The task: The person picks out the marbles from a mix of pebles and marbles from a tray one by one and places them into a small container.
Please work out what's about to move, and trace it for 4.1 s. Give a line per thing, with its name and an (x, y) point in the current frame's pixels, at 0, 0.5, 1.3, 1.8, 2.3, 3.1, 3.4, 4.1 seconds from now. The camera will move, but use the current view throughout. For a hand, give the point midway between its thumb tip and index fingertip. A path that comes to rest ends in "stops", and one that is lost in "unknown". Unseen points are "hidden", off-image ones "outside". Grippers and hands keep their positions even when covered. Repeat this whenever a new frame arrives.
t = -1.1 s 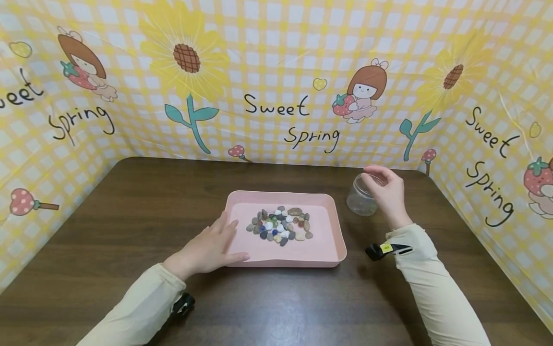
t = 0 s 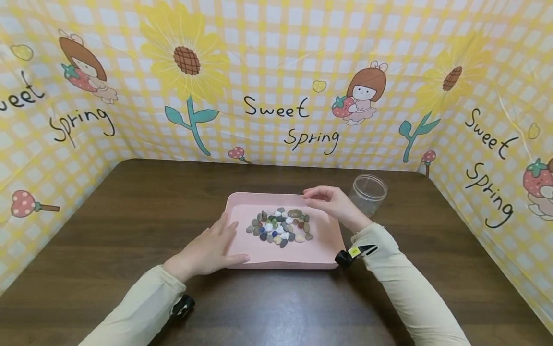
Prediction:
red glass marble: (301, 225) (301, 225) (300, 225) (300, 225) (299, 225) (301, 213) (304, 207) (317, 197)
right hand: (296, 200) (290, 208) (290, 222) (290, 226) (289, 224) (291, 211) (294, 206) (307, 196)

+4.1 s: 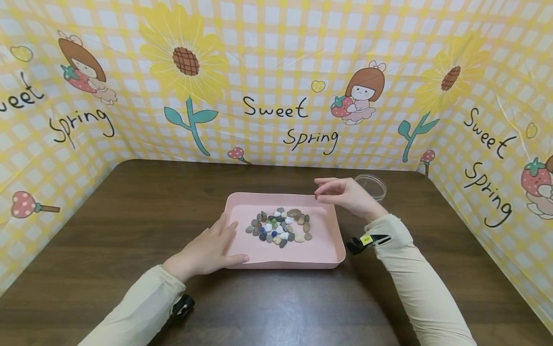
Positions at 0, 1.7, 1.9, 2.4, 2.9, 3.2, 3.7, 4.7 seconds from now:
red glass marble: (316, 197) (361, 175) (365, 174) hidden hidden hidden hidden hidden
right hand: (307, 196) (350, 173) (354, 171) (360, 174) (363, 180) (364, 181) (360, 175) (317, 177)

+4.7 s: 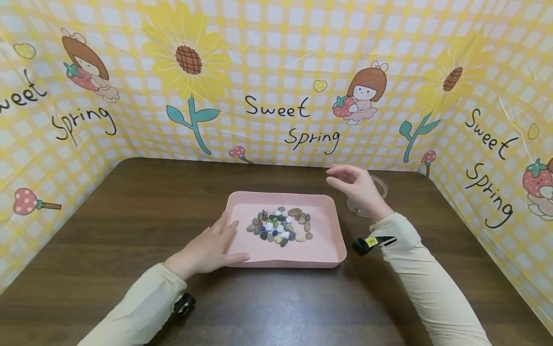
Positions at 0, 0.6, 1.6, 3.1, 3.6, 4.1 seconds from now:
right hand: (318, 176) (298, 191) (290, 202) (288, 218) stops

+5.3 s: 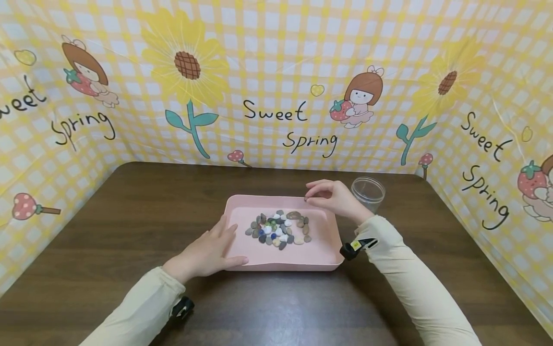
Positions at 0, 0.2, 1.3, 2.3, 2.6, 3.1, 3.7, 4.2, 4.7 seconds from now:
amber glass marble: (306, 200) (309, 199) (333, 191) (361, 184) hidden hidden hidden hidden hidden
right hand: (297, 199) (301, 198) (324, 190) (352, 181) (358, 181) (366, 183) (367, 186) (368, 185) (350, 174)

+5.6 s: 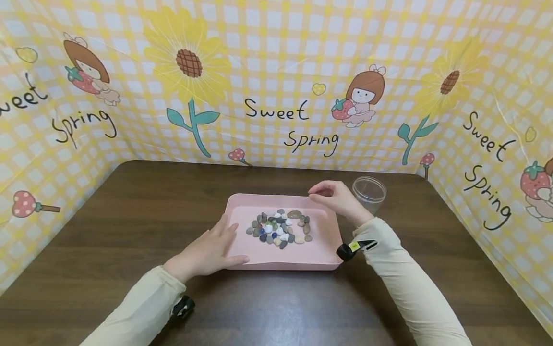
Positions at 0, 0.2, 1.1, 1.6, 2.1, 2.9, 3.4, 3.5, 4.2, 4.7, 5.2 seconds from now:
dark green glass marble: (301, 222) (301, 222) (301, 222) (302, 219) (301, 218) (298, 203) (302, 197) (305, 196) (317, 193) (327, 189) (344, 186)
right hand: (300, 195) (297, 198) (293, 213) (293, 216) (293, 216) (289, 202) (294, 196) (296, 195) (309, 191) (320, 190) (335, 185)

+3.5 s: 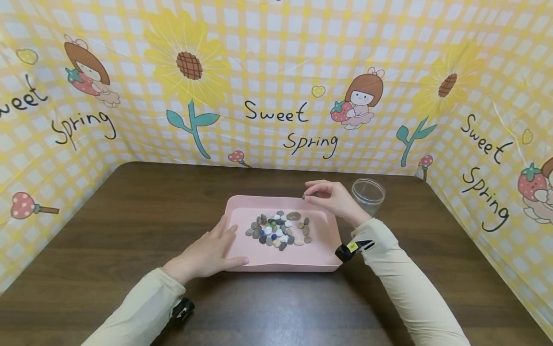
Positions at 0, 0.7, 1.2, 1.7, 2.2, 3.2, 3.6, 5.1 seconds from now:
dark green glass marble: (304, 197) (316, 194) (327, 191) (343, 188) (356, 185) hidden hidden hidden
right hand: (295, 197) (308, 193) (319, 191) (335, 186) (347, 184) (366, 181) (367, 185) (344, 173)

